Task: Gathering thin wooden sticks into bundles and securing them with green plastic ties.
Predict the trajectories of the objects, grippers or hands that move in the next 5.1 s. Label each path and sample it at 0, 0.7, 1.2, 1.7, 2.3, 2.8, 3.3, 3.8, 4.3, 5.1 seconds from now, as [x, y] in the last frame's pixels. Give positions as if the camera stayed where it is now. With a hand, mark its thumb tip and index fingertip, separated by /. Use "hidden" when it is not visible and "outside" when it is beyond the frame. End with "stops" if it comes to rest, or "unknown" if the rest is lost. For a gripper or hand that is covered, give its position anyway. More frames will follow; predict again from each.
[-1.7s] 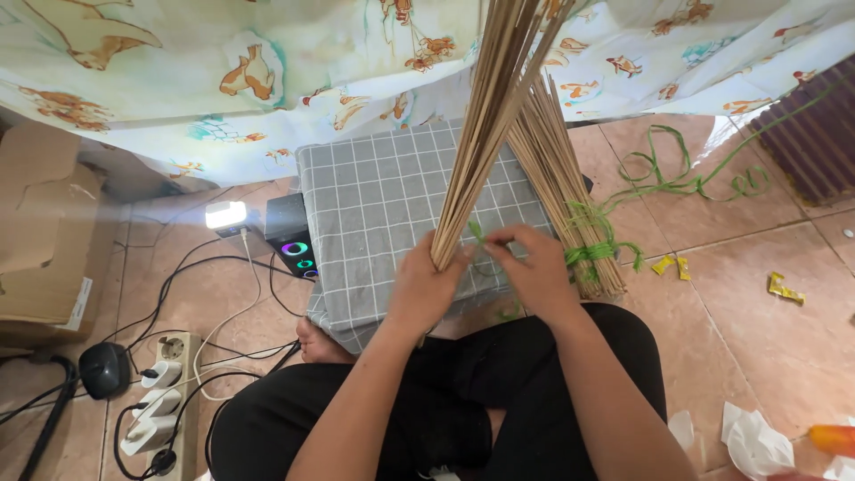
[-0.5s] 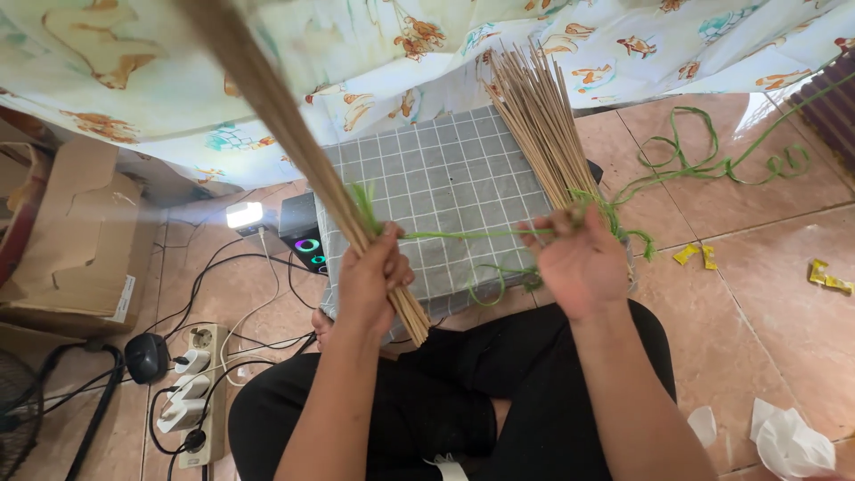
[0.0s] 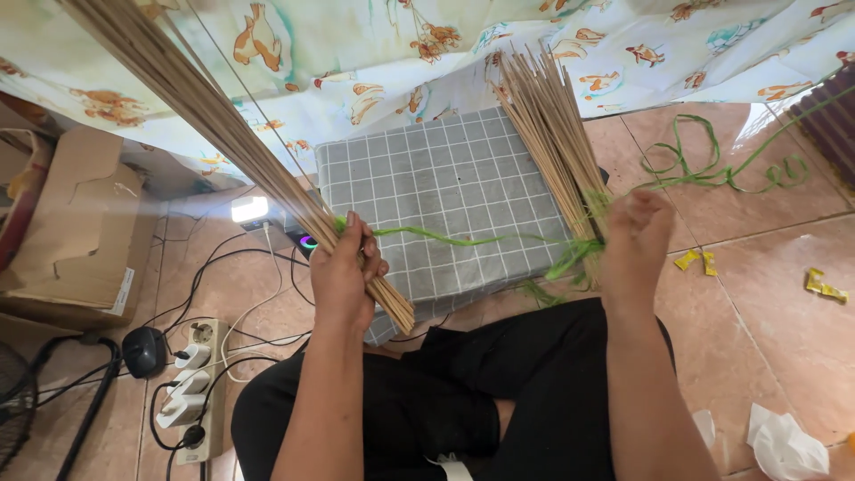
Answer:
bundle of thin wooden sticks: [240, 140] [299, 136] [315, 149] [291, 164] [274, 278] [343, 389] [303, 399] [368, 373] [247, 348] [190, 340]
green plastic tie: [468, 242] [444, 275] [463, 256] [444, 334] [489, 291] [504, 274] [528, 307] [499, 266] [431, 268] [446, 308]
left hand: [351, 215]/[367, 235] [391, 218]/[404, 229] [416, 215]/[424, 248] [404, 219]/[412, 265] [437, 328]/[431, 324] [485, 354]/[476, 334] [515, 447]/[491, 344] [520, 372]/[511, 381] [402, 248]/[392, 254] [390, 302]/[390, 302]
right hand: [614, 201]/[633, 191] [473, 295]/[455, 296] [434, 312]/[442, 273] [438, 319]/[457, 329] [471, 352]/[478, 330] [582, 287]/[468, 262] [554, 314]/[480, 309] [613, 236]/[535, 163] [545, 418]/[527, 375] [504, 447]/[486, 426]

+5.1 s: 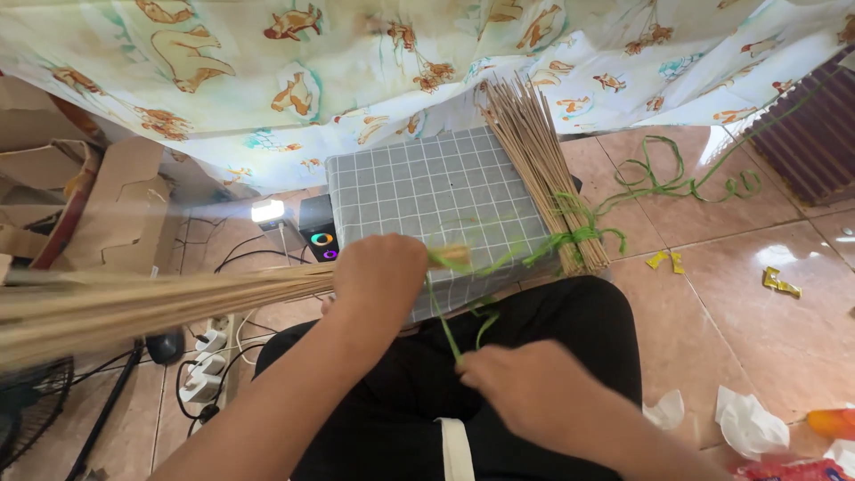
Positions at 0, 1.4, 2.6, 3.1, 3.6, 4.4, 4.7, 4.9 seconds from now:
bundle of thin wooden sticks: [227, 294] [243, 296] [310, 350] [295, 348] [287, 352] [426, 350] [431, 332] [441, 334]
green plastic tie: [436, 274] [486, 336] [514, 330] [506, 337] [497, 339] [463, 260] [484, 230] [478, 240]
left hand: [390, 273]/[389, 274] [449, 308]/[438, 312] [483, 335]/[460, 318] [466, 325]/[453, 320] [468, 335]/[446, 334] [488, 292]/[488, 271] [478, 233]/[485, 250] [473, 221]/[480, 247]
right hand: [479, 378]/[465, 364] [505, 286]/[492, 277] [500, 295]/[488, 285] [497, 294]/[485, 286] [508, 299]/[508, 297] [476, 248]/[476, 270] [482, 232]/[478, 254] [484, 239]/[477, 261]

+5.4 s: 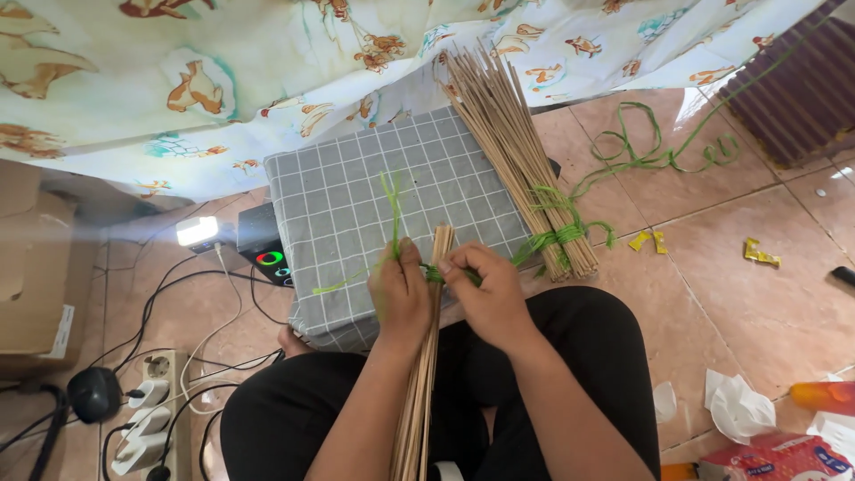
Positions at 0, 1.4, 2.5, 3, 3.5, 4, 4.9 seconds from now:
bundle of thin wooden sticks: [419, 387] [404, 384] [407, 368] [411, 366] [405, 366] [400, 362] [447, 296]
green plastic tie: [433, 273] [440, 279] [438, 252] [431, 260] [425, 255] [411, 268] [580, 207]
left hand: [408, 243]/[421, 266] [407, 263]/[409, 273] [422, 263]/[430, 251] [421, 265]/[429, 269] [417, 257]/[425, 264] [403, 250]/[398, 263] [309, 252]/[315, 238]
right hand: [438, 261]/[444, 286] [414, 285]/[409, 277] [429, 239]/[444, 246] [438, 259]/[484, 203] [423, 263]/[421, 257] [448, 271]/[474, 301] [586, 246]/[587, 194]

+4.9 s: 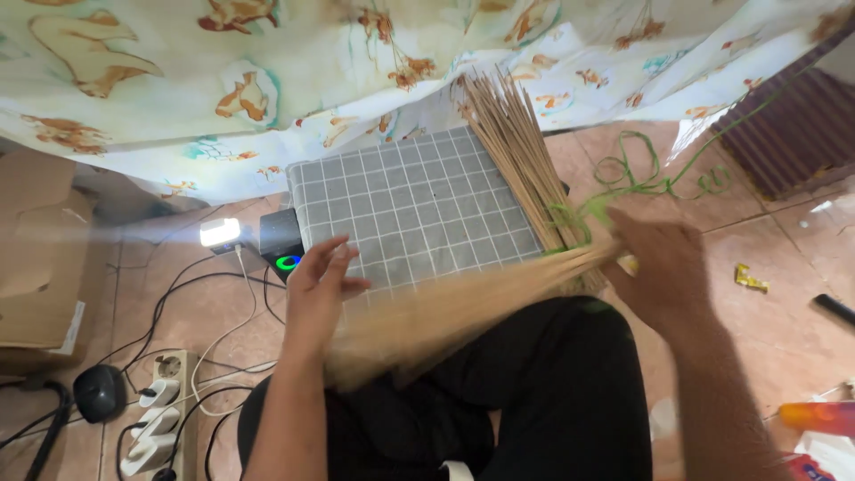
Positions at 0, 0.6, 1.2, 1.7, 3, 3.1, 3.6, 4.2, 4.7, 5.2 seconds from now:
bundle of thin wooden sticks: [468, 305] [516, 170] [391, 217] [325, 266] [402, 241] [408, 246] [382, 226] [406, 262] [411, 264] [476, 227]
green plastic tie: [594, 227] [526, 292] [345, 405] [303, 427] hidden hidden hidden [398, 408] [440, 414] [528, 321]
stick bundle with green tie: [534, 160] [534, 160] [534, 160] [534, 160] [538, 167] [555, 153] [601, 137] [530, 172] stops
bunch of tied stick bundles: [530, 184] [530, 184] [530, 184] [530, 184] [539, 186] [556, 176] [599, 156] [529, 191] stops
left hand: [345, 255]/[347, 243] [412, 312]/[396, 292] [376, 314]/[379, 299] [313, 334]/[301, 331] [362, 303]/[363, 292] [367, 299]/[367, 289] [357, 270]/[355, 248] [410, 319]/[414, 319] [428, 319]/[440, 314] [496, 274]/[445, 258]
right hand: [599, 263]/[602, 216] [539, 260]/[532, 220] [543, 270]/[569, 224] [568, 247]/[564, 212] [547, 249]/[576, 194] [557, 236]/[586, 189] [594, 230]/[603, 193] [543, 259]/[566, 199] [531, 246]/[570, 182] [525, 330]/[519, 283]

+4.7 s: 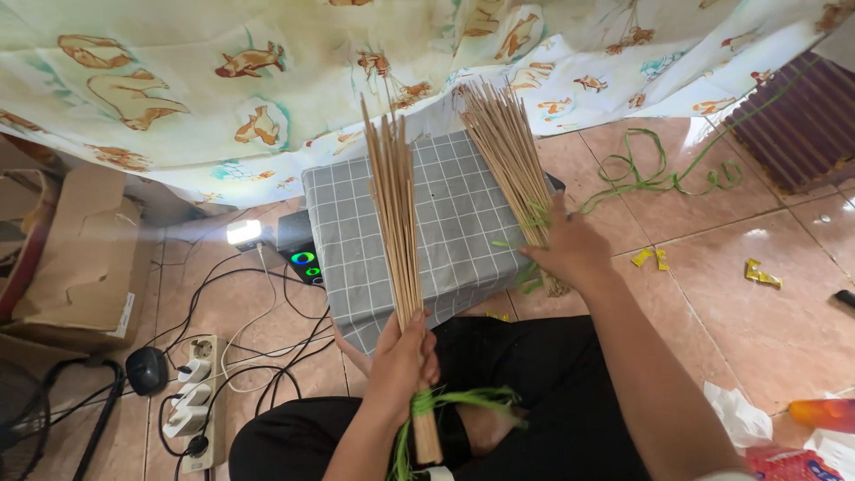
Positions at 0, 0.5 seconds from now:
bundle of thin wooden sticks: [403, 267] [463, 234]
green plastic tie: [425, 402] [511, 321]
left hand: [417, 317]/[430, 312] [480, 277]/[439, 261]
right hand: [523, 250]/[562, 189] [507, 330]/[504, 286]

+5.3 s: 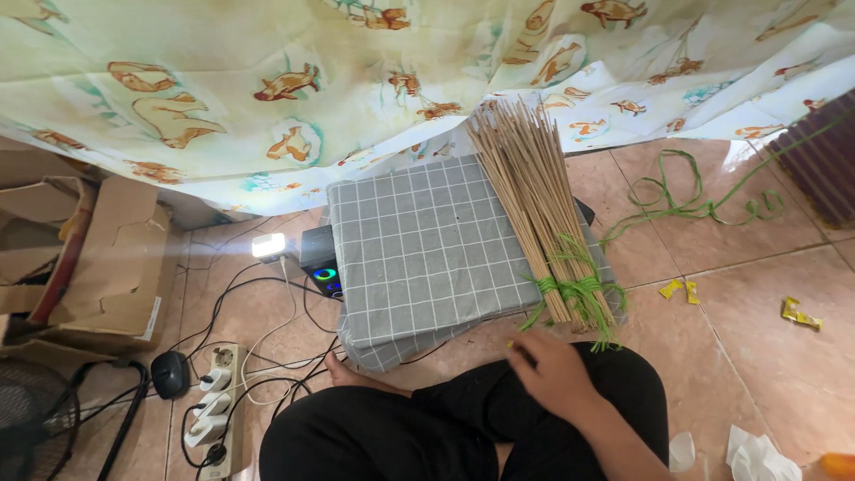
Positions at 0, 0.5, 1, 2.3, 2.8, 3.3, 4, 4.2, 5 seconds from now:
stick bundle with green tie: [550, 194] [560, 195] [558, 199] [334, 197] [281, 242] [283, 247] [290, 263] [291, 250] [314, 237]
right hand: [511, 356]/[508, 335] [579, 261]/[602, 241] [585, 263]/[602, 229] [470, 340]/[463, 291] [439, 325]/[443, 283] [449, 307]/[446, 306] [444, 311]/[432, 297] [443, 312]/[438, 306] [449, 330]/[453, 318]

